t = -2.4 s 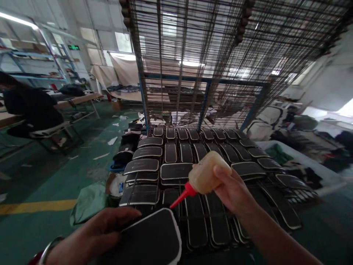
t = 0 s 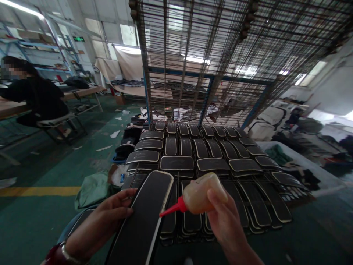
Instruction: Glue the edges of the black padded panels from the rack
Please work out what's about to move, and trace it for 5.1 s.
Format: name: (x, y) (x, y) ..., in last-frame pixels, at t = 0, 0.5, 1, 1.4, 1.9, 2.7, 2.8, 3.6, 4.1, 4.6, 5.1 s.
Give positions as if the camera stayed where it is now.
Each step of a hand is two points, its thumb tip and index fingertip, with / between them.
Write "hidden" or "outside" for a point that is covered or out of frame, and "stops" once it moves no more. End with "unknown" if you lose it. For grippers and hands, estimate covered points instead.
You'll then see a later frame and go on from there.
glue bottle with red nozzle: (201, 194) (193, 219) (198, 203) (198, 202) (202, 193) (234, 159) (217, 182) (187, 201) (179, 199) (218, 165) (213, 167)
black padded panel with white edging: (142, 219) (136, 221) (134, 205) (138, 198) (138, 199) (137, 189) (138, 179) (158, 187) (145, 201) (149, 212) (146, 208)
left hand: (139, 211)/(140, 193) (131, 204)/(132, 189) (117, 206)/(113, 196) (123, 207)/(118, 201) (123, 206)/(119, 200) (129, 201)/(122, 194) (136, 192)/(130, 189) (153, 218)/(149, 208) (147, 200)/(149, 187) (136, 224)/(148, 200) (130, 228)/(147, 187)
right hand: (210, 190)/(205, 183) (201, 218)/(197, 197) (207, 201)/(205, 188) (207, 201)/(203, 187) (210, 199)/(210, 179) (244, 157)/(238, 149) (224, 180)/(217, 172) (197, 190)/(186, 187) (186, 184)/(176, 185) (229, 158)/(220, 152) (223, 162)/(219, 160)

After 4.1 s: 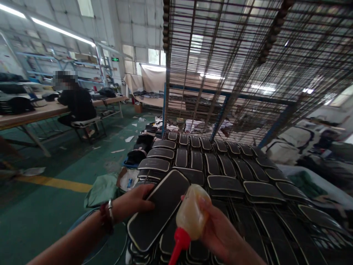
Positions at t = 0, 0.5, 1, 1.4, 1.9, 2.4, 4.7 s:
glue bottle with red nozzle: (191, 214) (235, 185) (229, 186) (225, 195) (213, 213) (209, 233) (248, 218)
black padded panel with white edging: (158, 210) (161, 222) (158, 218) (157, 221) (149, 232) (145, 228) hidden
left hand: (159, 209)/(163, 197) (149, 233)/(161, 210) (142, 235)/(160, 196) (152, 231)/(160, 211) (152, 224)/(158, 206) (150, 211)/(155, 198) unknown
right hand: (200, 200)/(189, 199) (247, 179)/(236, 171) (240, 183)/(235, 179) (235, 191)/(233, 187) (225, 210)/(219, 198) (220, 242)/(211, 210) (251, 216)/(246, 208)

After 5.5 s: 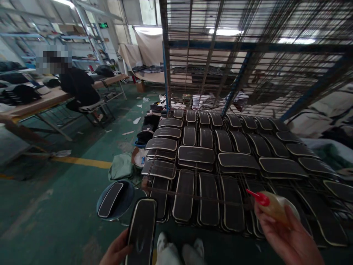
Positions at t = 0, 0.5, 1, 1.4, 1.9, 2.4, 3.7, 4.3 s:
glue bottle with red nozzle: (275, 209) (273, 213) (275, 220) (278, 225) (274, 226) stops
black padded panel with white edging: (142, 232) (151, 220) (154, 208) (155, 199) (156, 194) (157, 194) (157, 192) (157, 190)
left hand: (139, 239)/(139, 229) (147, 230)/(149, 219) (149, 216)/(151, 207) (152, 204)/(152, 199) (153, 198)/(153, 194) (154, 196)/(153, 192) (151, 205)/(153, 196) (151, 202)/(152, 195)
right hand: (276, 208)/(271, 197) (273, 213)/(268, 202) (277, 219)/(272, 209) (277, 223)/(272, 213) (277, 225)/(273, 215) (277, 226)/(274, 217) (275, 224)/(273, 217) (277, 227)/(274, 220)

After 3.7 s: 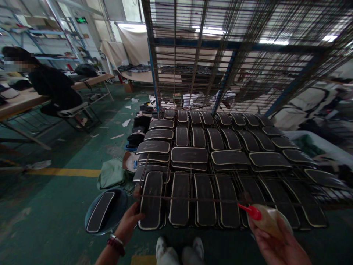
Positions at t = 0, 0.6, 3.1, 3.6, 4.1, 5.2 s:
glue bottle with red nozzle: (268, 220) (267, 223) hidden (215, 191) (218, 164) (263, 190)
black padded panel with white edging: (151, 199) (151, 198) (152, 186) stops
black padded panel with white edging: (100, 211) (100, 211) (100, 211) (106, 211) (124, 211) outside

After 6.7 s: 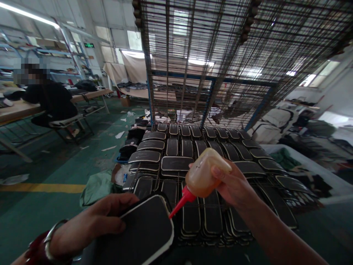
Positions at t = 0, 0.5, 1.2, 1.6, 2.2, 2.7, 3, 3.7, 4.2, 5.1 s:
glue bottle with red nozzle: (205, 174) (208, 166) (199, 174) (193, 189) (192, 194) (199, 180) (199, 187) (197, 184) (201, 175) (174, 202)
black padded panel with white edging: hidden (138, 215) (137, 212) (133, 215) (127, 204) (135, 201) (135, 198) (133, 195) (127, 190) (165, 175)
right hand: (212, 166)/(204, 160) (216, 158)/(212, 159) (206, 168)/(203, 165) (201, 183)/(194, 173) (200, 190)/(195, 177) (208, 178)/(205, 167) (208, 186)/(204, 173) (205, 189)/(203, 172) (209, 167)/(204, 166) (189, 194)/(181, 185)

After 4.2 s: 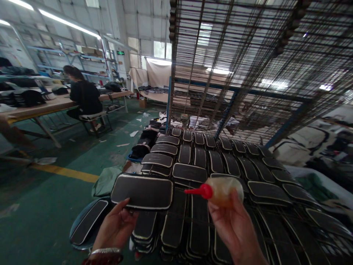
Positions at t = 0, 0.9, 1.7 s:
glue bottle with red nozzle: (222, 192) (191, 217) (195, 219)
black padded panel with white edging: (142, 192) (182, 184) (165, 208)
left hand: (132, 201)/(129, 195) (181, 196)/(185, 191) (167, 206)/(171, 190)
right hand: (234, 187)/(225, 183) (208, 212)/(199, 199) (205, 202)/(190, 196)

